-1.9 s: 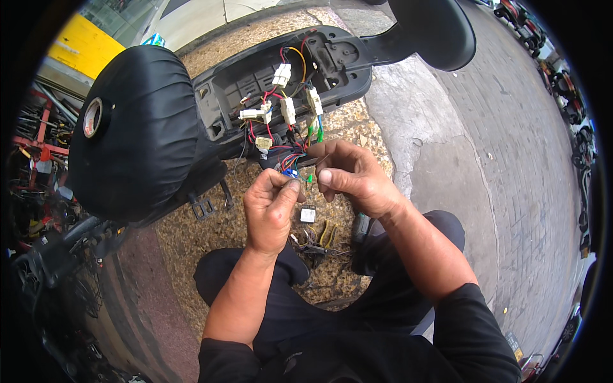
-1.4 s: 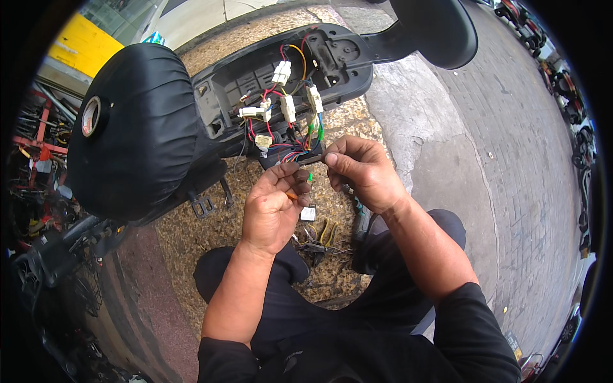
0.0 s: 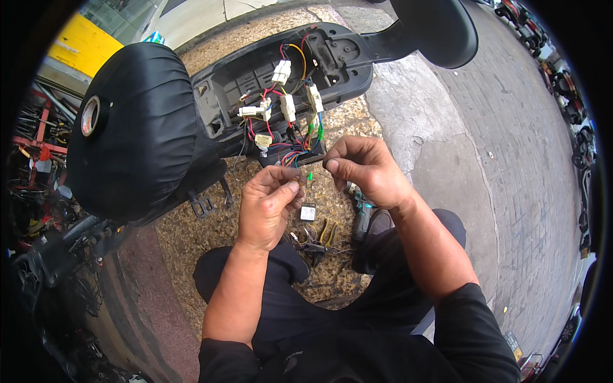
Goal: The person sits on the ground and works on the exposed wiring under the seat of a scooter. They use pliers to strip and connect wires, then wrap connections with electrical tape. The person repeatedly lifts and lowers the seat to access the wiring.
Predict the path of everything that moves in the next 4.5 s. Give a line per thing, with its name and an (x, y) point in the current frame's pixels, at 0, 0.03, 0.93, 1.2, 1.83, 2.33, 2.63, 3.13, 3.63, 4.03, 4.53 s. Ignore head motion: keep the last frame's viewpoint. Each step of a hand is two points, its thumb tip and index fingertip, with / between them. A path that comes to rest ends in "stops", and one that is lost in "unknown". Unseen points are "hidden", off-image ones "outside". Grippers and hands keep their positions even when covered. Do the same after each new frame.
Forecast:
left hand: (296, 182)/(296, 172) (295, 182)/(295, 173) (302, 186)/(302, 179) (305, 189)/(306, 181) (303, 190)/(304, 183) (304, 190)/(301, 181) (302, 191)/(301, 178) (296, 185)/(296, 175) (294, 182)/(291, 173) stops
right hand: (328, 166)/(329, 170) (328, 167)/(329, 171) (319, 181)/(321, 178) (318, 185)/(318, 179) (314, 186)/(313, 184) (311, 182)/(313, 182) (309, 179)/(314, 180) (310, 182)/(314, 183) (311, 186)/(315, 187) (311, 188)/(315, 187) (301, 192)/(301, 187)

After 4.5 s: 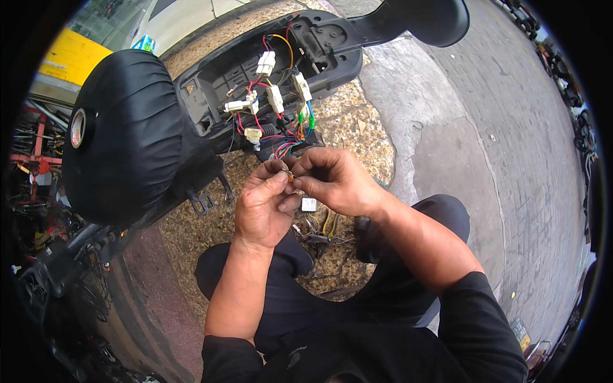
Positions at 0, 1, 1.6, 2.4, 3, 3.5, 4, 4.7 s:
left hand: (280, 174)/(281, 165) (283, 172)/(280, 163) (281, 173)/(279, 164) (287, 185)/(290, 173) (294, 176)/(289, 169) stops
right hand: (295, 184)/(295, 178) (305, 175)/(307, 174) (306, 180)/(310, 180) (309, 184)/(310, 183) (310, 173)/(312, 175) stops

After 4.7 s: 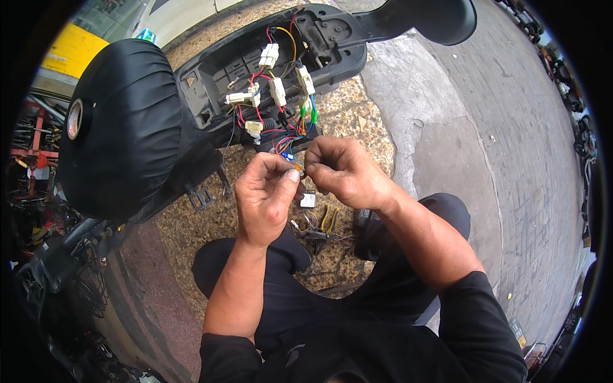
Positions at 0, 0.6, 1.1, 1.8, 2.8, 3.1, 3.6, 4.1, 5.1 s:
small orange connector with short wire: (298, 168) (302, 171) (302, 170) (297, 172) (298, 170) (295, 172) (299, 173) (301, 183) (249, 157)
left hand: (296, 173)/(291, 167) (299, 176)/(294, 171) (299, 175)/(295, 172) (296, 175)/(291, 167) (298, 175)/(292, 168) (288, 171)/(284, 164) (294, 177)/(290, 171) (290, 170)/(295, 177) (234, 150)/(242, 150)
right hand: (310, 171)/(310, 171) (312, 169)/(313, 174) (312, 168)/(312, 174) (309, 171)/(312, 174) (308, 171)/(309, 172) (314, 173)/(302, 149) (314, 177)/(315, 173) (315, 180)/(317, 175) (329, 192)/(328, 189)

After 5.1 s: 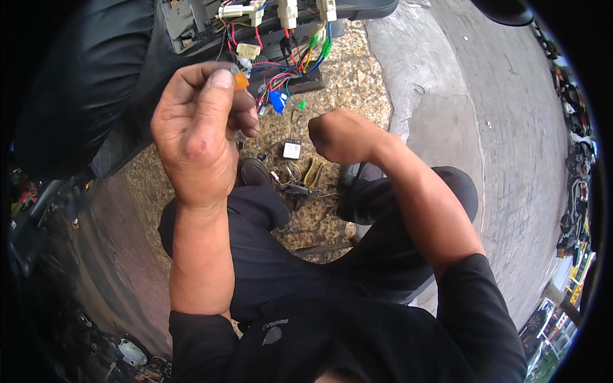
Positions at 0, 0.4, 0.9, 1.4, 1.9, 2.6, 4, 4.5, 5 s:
small orange connector with short wire: (239, 81) (213, 87) (203, 84) (202, 88) (232, 86) (290, 86) (304, 84) (310, 92) (317, 99)
dark-handled scissors: (299, 191) (299, 191) (299, 193) (294, 193) (285, 177) (305, 142) (349, 120) (348, 125) (348, 130)
left hand: (220, 71)/(231, 73) (189, 85)/(200, 78) (178, 87)/(194, 79) (173, 90)/(193, 77) (214, 83)/(220, 82) (276, 81)/(281, 86) (291, 75)/(294, 82) (300, 84)/(303, 87) (304, 90)/(310, 92)
right hand: (324, 143)/(322, 140) (318, 204)/(318, 202) (322, 210)/(321, 208) (299, 191)/(302, 188) (295, 183)/(298, 182) (296, 167)/(308, 155) (351, 153)/(347, 117) (352, 158)/(346, 123) (346, 158)/(338, 125)

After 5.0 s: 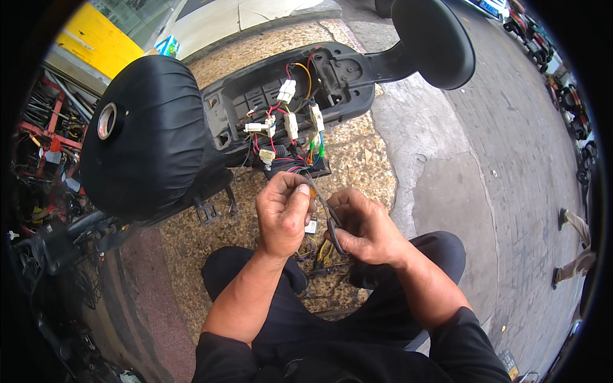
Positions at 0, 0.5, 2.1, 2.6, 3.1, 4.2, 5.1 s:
small orange connector with short wire: (312, 192) (314, 197) (308, 185) (310, 189) (309, 188) (325, 204) (322, 200)
dark-handled scissors: (329, 214) (329, 223) (319, 260) (321, 254) (319, 254) (320, 249) (320, 249)
left hand: (304, 186)/(308, 188) (306, 189)/(311, 191) (302, 186)/(304, 182) (303, 189)/(306, 184) (300, 186)/(304, 183) (318, 203)/(319, 200) (320, 203)/(317, 201)
right hand: (337, 233)/(331, 208) (324, 240)/(331, 211) (325, 255)/(327, 246) (326, 262)/(332, 257) (318, 259)/(325, 256) (332, 194)/(332, 197) (329, 203)/(329, 201)

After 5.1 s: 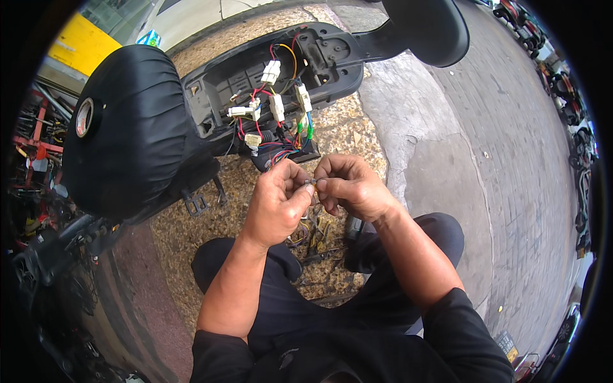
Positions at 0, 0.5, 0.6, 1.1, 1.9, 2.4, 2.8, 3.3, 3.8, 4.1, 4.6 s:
small orange connector with short wire: (313, 184) (312, 184) (312, 185) (318, 179) (311, 167) (293, 151) (279, 150) (270, 133) (268, 136) stops
left hand: (310, 187)/(308, 185) (309, 188)/(306, 187) (308, 189)/(306, 188) (316, 180)/(313, 183) (261, 159)/(263, 158) (242, 142)/(248, 138) (239, 137)/(249, 135) (250, 134)/(252, 131) stops
right hand: (320, 186)/(321, 185) (317, 186)/(322, 186) (317, 187)/(322, 186) (321, 182)/(323, 185) (316, 160)/(317, 158) (296, 152)/(298, 152) (281, 150)/(287, 152) (272, 136)/(276, 137) stops

